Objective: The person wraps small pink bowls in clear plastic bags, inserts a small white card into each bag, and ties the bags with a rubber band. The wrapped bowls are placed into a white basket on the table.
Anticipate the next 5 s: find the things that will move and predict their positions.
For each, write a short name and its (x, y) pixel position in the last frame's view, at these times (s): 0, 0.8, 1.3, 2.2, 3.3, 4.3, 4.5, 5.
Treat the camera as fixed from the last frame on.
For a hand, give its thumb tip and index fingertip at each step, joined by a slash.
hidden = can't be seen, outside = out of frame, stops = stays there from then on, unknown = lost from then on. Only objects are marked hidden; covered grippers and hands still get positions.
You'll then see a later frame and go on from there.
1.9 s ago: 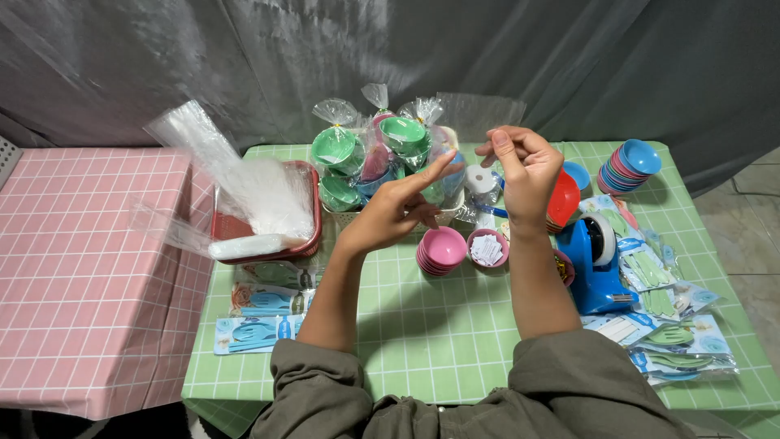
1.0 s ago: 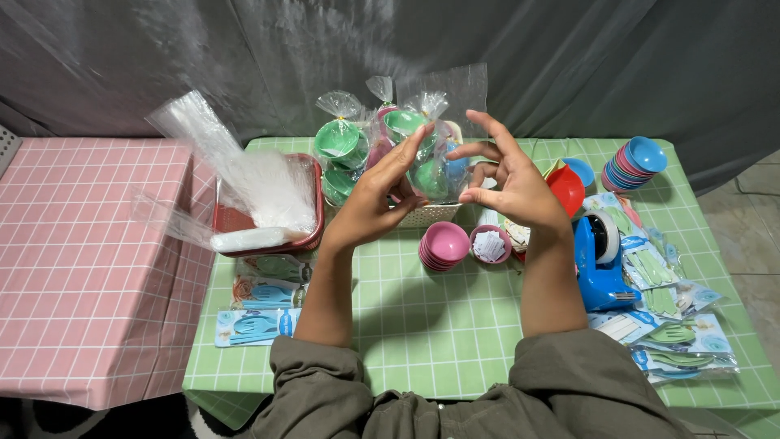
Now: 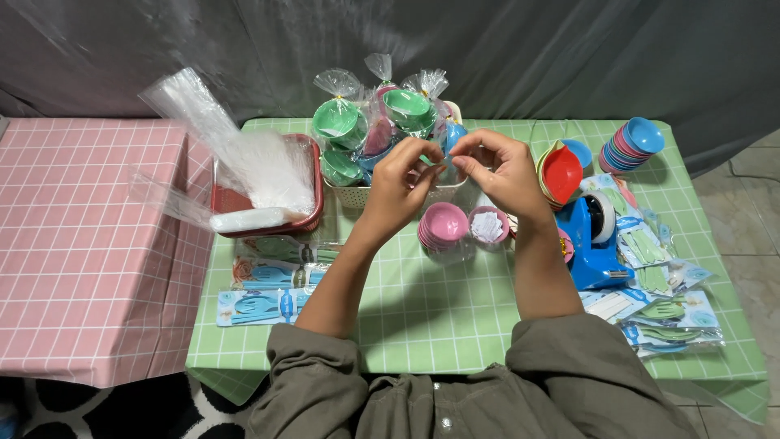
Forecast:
clear plastic bag: (448, 210) (450, 279) (438, 279) (405, 267) (413, 260) (424, 252) stops
small pink bowl: (446, 222) (446, 222) (446, 222) (446, 217) (426, 196) (437, 196) (432, 205) (432, 215)
left hand: (440, 164)/(443, 156) (432, 250)/(422, 253) (424, 239)/(421, 243) (399, 225)/(396, 230) (411, 227)/(411, 233) (416, 220)/(421, 197) (417, 217)/(421, 196) (413, 209)/(425, 194)
right hand: (452, 157)/(449, 150) (444, 231)/(457, 247) (457, 228)/(458, 230) (463, 213)/(472, 205) (453, 198)/(459, 195) (444, 217)/(462, 185) (445, 218)/(453, 195) (448, 212)/(444, 199)

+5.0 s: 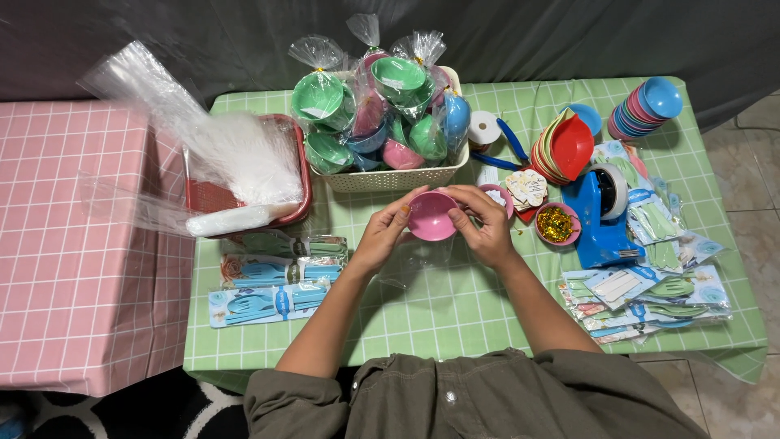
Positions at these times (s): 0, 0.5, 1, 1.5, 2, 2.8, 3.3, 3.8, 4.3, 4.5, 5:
clear plastic bag: (424, 248) (436, 247) (403, 228) (405, 228) (412, 233) (422, 243) (425, 243) (422, 242) (421, 234) stops
small pink bowl: (431, 216) (439, 229) (396, 193) (399, 195) (411, 205) (424, 217) (427, 218) (425, 218) (423, 217) stops
small white card: hidden hidden hidden hidden hidden hidden hidden (495, 181) (424, 185) (425, 184) (430, 179)
left hand: (409, 203)/(422, 184) (429, 226)/(435, 189) (379, 194)/(377, 159) (372, 200)/(376, 165) (385, 206)/(388, 177) (398, 218)/(396, 181) (403, 217)/(401, 181) (402, 216)/(403, 184) (402, 216)/(403, 188) (400, 214)/(401, 188) (397, 212)/(396, 185)
right hand: (448, 207)/(443, 191) (453, 207)/(449, 204) (445, 257)/(436, 197) (455, 220)/(425, 188) (456, 204)/(441, 197) (526, 187)/(529, 185) (502, 206)/(504, 199) (511, 173)/(505, 159) (429, 171)/(415, 174) (430, 169)/(416, 173) (439, 165)/(421, 169)

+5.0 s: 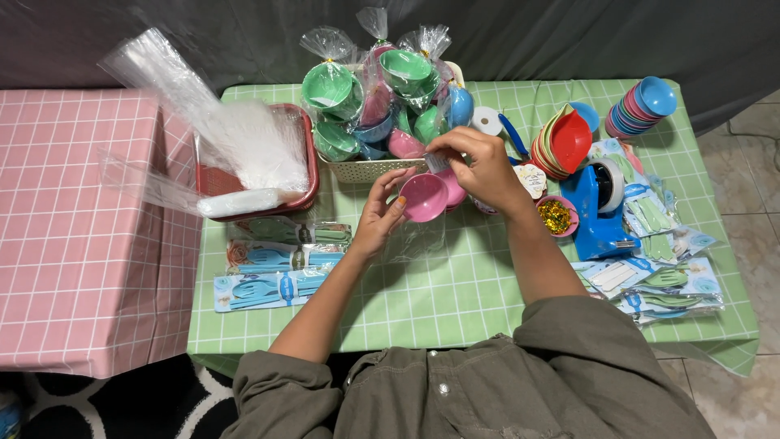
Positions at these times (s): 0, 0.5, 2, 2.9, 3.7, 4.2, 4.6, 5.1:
clear plastic bag: (422, 216) (420, 215) (406, 220) (458, 186) (451, 151) (451, 154) (450, 159) (447, 169)
small pink bowl: (423, 198) (421, 196) (405, 223) (455, 196) (450, 165) (451, 169) (449, 176) (449, 184)
small white card: (436, 161) (431, 166) (408, 222) (451, 194) (444, 167) (448, 173) (450, 180) (450, 186)
left hand: (403, 196)/(402, 171) (402, 196)/(400, 170) (385, 189)/(387, 160) (438, 145)/(455, 125) (444, 140)/(441, 128) (448, 144)/(447, 134) (452, 148)/(448, 141) (438, 143)/(444, 139)
right hand: (445, 148)/(428, 151) (439, 151)/(422, 155) (409, 198)/(407, 192) (458, 153)/(465, 134) (482, 120)/(454, 126) (466, 124)/(444, 135) (470, 126)/(447, 143) (460, 139)/(446, 156)

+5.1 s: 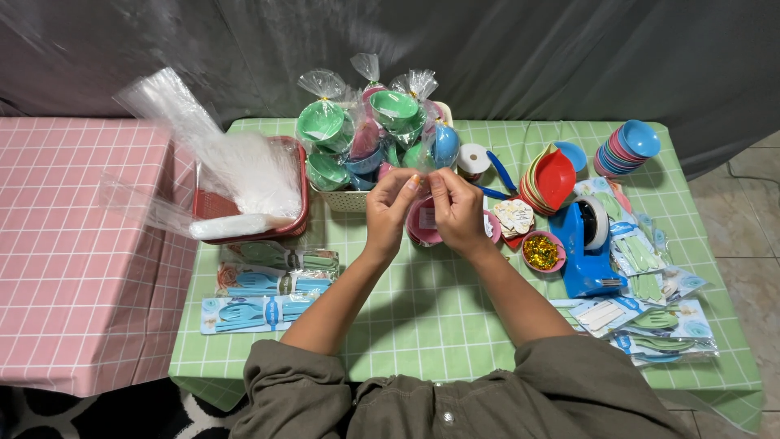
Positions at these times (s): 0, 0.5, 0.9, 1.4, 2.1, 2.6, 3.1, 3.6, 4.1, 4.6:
clear plastic bag: (425, 202) (428, 204) (432, 203) (432, 206) (435, 211) (442, 233) (435, 215) (434, 212) (433, 218) (436, 228)
small pink bowl: (427, 217) (429, 218) (434, 217) (432, 220) (437, 223) (443, 241) (437, 219) (436, 215) (435, 221) (436, 235)
small white card: (428, 218) (433, 220) (434, 218) hidden hidden (441, 248) (435, 227) (434, 222) (431, 225) (431, 241)
left hand: (416, 178)/(423, 174) (420, 180)/(429, 176) (424, 181)/(421, 174) (413, 177)/(414, 173) (431, 192)/(444, 183) (435, 218)/(443, 209) (427, 199)/(430, 194) (423, 194)/(424, 194) (425, 198)/(422, 201) (432, 213)/(436, 212)
right hand: (437, 175)/(425, 190) (430, 181)/(428, 190) (435, 174)/(428, 187) (416, 189)/(428, 203) (432, 180)/(416, 180) (427, 195)/(416, 201) (523, 185)/(522, 175) (546, 255)/(540, 246) (547, 248)/(546, 247) (554, 250)/(558, 251)

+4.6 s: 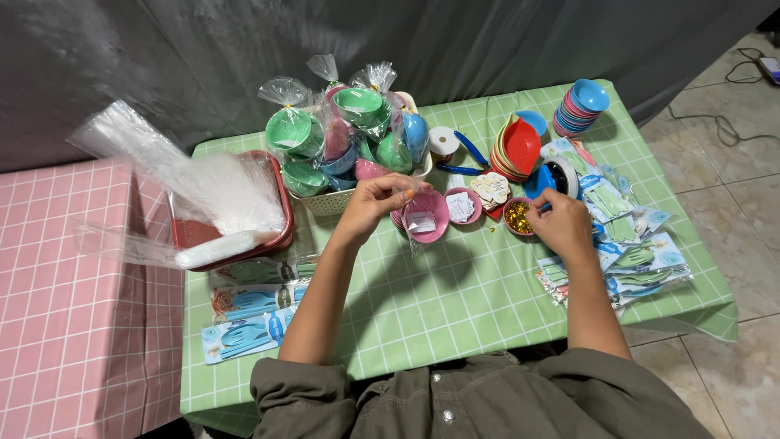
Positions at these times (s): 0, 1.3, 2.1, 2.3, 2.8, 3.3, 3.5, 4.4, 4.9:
clear plastic bag: (423, 209) (411, 216) (411, 196) (408, 194) (404, 191) (404, 206) (397, 213) (384, 190) (413, 212)
small pink bowl: (424, 215) (414, 225) (414, 205) (412, 201) (408, 198) (407, 215) (395, 222) (375, 194) (413, 219)
small white card: (420, 222) (409, 235) (414, 208) (411, 204) (406, 197) (403, 215) hidden hidden (412, 228)
gold twist tie: (529, 207) (409, 194) (396, 171) (394, 169) (385, 169) (398, 190) (396, 197) (389, 174) (398, 190)
left hand: (417, 195)/(420, 193) (406, 198)/(405, 204) (396, 179)/(407, 179) (391, 177)/(400, 174) (381, 169)/(383, 162) (400, 190)/(385, 164) (402, 196)/(382, 166) (388, 178)/(386, 178) (397, 191)/(396, 190)
right hand: (534, 212)/(538, 211) (418, 178)/(404, 183) (398, 157)/(406, 147) (393, 159)/(399, 151) (391, 172)/(389, 150) (393, 199)/(388, 160) (392, 208)/(387, 192) (387, 181)/(394, 174) (397, 197)/(404, 201)

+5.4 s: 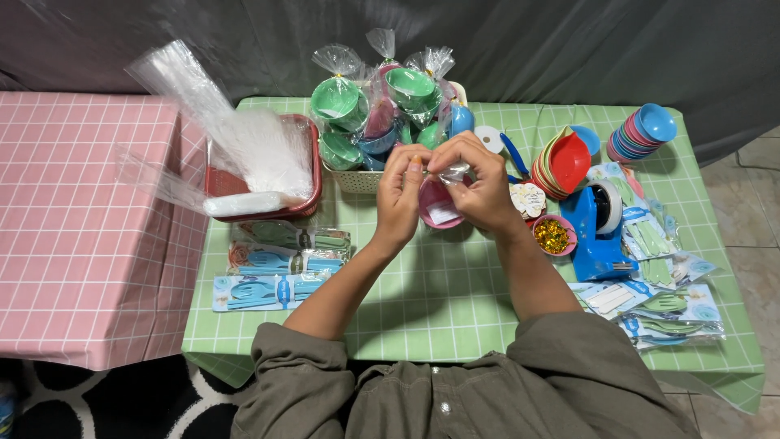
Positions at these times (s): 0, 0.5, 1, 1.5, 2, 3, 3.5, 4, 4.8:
clear plastic bag: (442, 195) (443, 186) (444, 188) (442, 185) (432, 176) (432, 177) (439, 186) (428, 170) (360, 109)
small pink bowl: (441, 202) (441, 194) (444, 196) (443, 200) (430, 190) (430, 189) (438, 198) (427, 183) (360, 119)
small white card: (442, 213) (436, 202) (445, 206) (439, 211) (424, 199) (424, 199) (431, 211) (423, 197) hidden
left hand: (416, 158)/(435, 162) (436, 171)/(435, 159) (437, 165)/(440, 156) (439, 166)/(443, 168) (414, 150)/(418, 146) (432, 159)/(429, 147) (435, 171)/(439, 167) (415, 149)/(419, 148) (342, 101)/(342, 84)
right hand: (429, 166)/(434, 174) (436, 157)/(448, 150) (435, 149)/(437, 146) (454, 145)/(469, 138) (452, 145)/(464, 126) (428, 147)/(432, 135) (430, 158)/(422, 135) (436, 150)/(450, 98) (504, 129)/(502, 110)

